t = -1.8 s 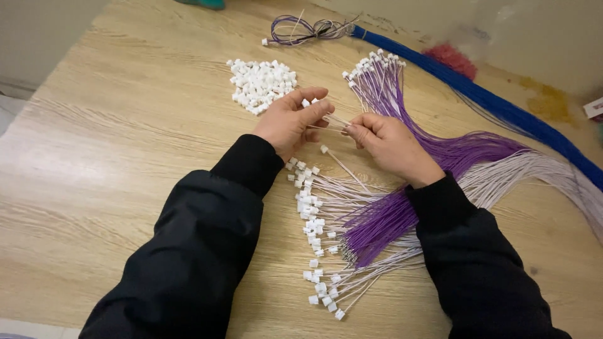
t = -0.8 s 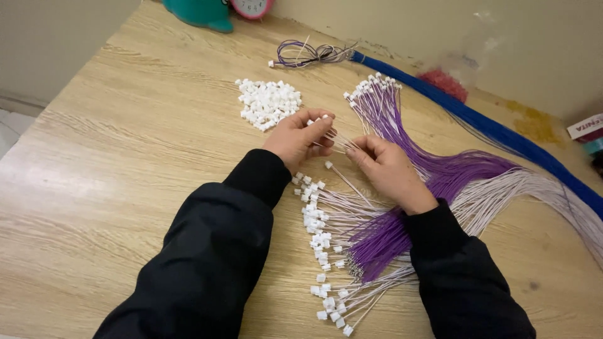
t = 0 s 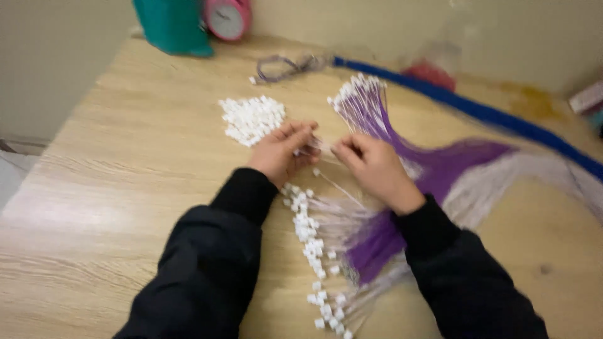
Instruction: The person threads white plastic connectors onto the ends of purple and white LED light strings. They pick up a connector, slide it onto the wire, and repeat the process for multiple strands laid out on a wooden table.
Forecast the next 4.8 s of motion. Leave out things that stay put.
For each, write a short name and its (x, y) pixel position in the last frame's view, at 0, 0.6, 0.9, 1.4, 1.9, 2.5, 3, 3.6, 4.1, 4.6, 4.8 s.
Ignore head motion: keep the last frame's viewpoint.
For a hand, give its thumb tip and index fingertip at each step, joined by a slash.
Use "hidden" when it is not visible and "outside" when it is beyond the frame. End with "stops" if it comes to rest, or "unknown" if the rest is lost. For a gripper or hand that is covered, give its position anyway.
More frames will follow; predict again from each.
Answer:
small bunch of purple wires: hidden hidden (370, 225) (362, 126) (334, 132) (330, 131) (342, 126) stops
right hand: (337, 148)/(335, 149) (361, 229)/(363, 223) (357, 231)/(365, 225) (371, 131)/(362, 130) (344, 136)/(341, 140) (337, 134)/(332, 135) (336, 133)/(337, 133) (336, 137)/(338, 135) stops

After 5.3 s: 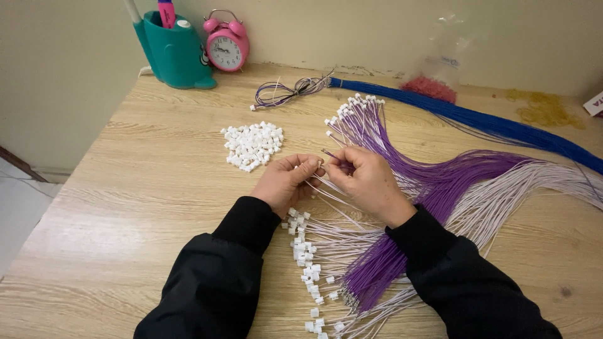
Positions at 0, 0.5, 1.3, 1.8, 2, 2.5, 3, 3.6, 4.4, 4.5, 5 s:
small bunch of purple wires: (334, 157) (342, 141) (327, 160) (337, 153) (338, 151) (338, 152) (334, 158) (337, 156) (345, 151) stops
left hand: (318, 160)/(320, 162) (310, 156)/(308, 152) (318, 156)/(318, 153) (312, 154)/(314, 148) (308, 154)/(314, 150) (309, 154)/(313, 146) (312, 155)/(316, 147) (311, 156)/(316, 146) (316, 157)/(320, 162) stops
right hand: (327, 169)/(329, 167) (349, 141)/(342, 140) (327, 166)/(321, 162) (332, 162)/(331, 160) (334, 159)/(331, 159) (331, 161)/(329, 162) (324, 170)/(326, 169) (332, 168)/(331, 169) (337, 159)/(335, 161) (335, 164)/(335, 166) (333, 172)/(337, 174)

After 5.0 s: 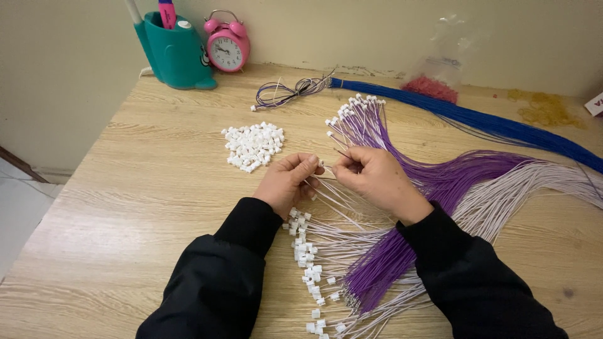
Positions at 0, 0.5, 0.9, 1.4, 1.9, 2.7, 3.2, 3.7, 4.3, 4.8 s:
small bunch of purple wires: (344, 155) (344, 156) (343, 157) (338, 159) (343, 145) (327, 160) (334, 160) (333, 166) stops
left hand: (317, 156)/(320, 163) (317, 156)/(319, 163) (318, 156)/(320, 163) (319, 158)/(321, 165) (315, 159)/(313, 149) (313, 160)/(315, 149) (314, 153)/(318, 154) stops
right hand: (333, 172)/(337, 174) (332, 171)/(338, 173) (333, 170)/(340, 173) (330, 169)/(336, 174) (348, 147)/(342, 151) (329, 161)/(326, 160) (327, 170)/(330, 168) (336, 158)/(334, 160) (335, 171)/(335, 177) (335, 171)/(336, 178)

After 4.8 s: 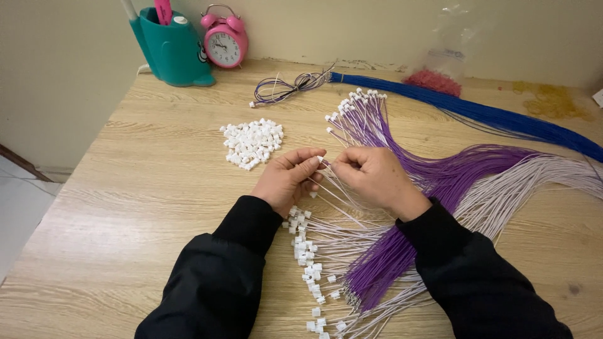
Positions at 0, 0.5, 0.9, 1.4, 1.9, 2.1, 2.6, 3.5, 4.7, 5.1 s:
small bunch of purple wires: (331, 165) (330, 167) (331, 167) (334, 159) (336, 161) (344, 152) (331, 156) stops
small bunch of purple wires: hidden hidden hidden hidden hidden hidden hidden (352, 205) (330, 164) (324, 163)
left hand: (319, 159)/(323, 152) (319, 161)/(324, 155) (320, 162)/(324, 157) (315, 159)/(318, 149) (311, 158)/(314, 151) (311, 157)/(313, 152) (308, 161)/(312, 152) (308, 164)/(311, 153) (307, 148)/(317, 151) (311, 152)/(315, 157)
right hand: (335, 168)/(336, 175) (332, 169)/(335, 176) (331, 168)/(334, 175) (336, 159)/(334, 163) (335, 183)/(338, 170) (344, 182)/(345, 178) (363, 229)/(359, 232) (364, 207)/(359, 209) (343, 168)/(334, 169) (331, 164)/(323, 166)

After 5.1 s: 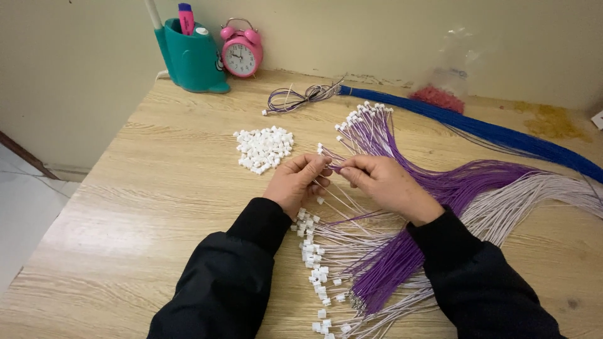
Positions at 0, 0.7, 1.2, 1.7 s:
small bunch of purple wires: (336, 169) (338, 164) (339, 165) (350, 158)

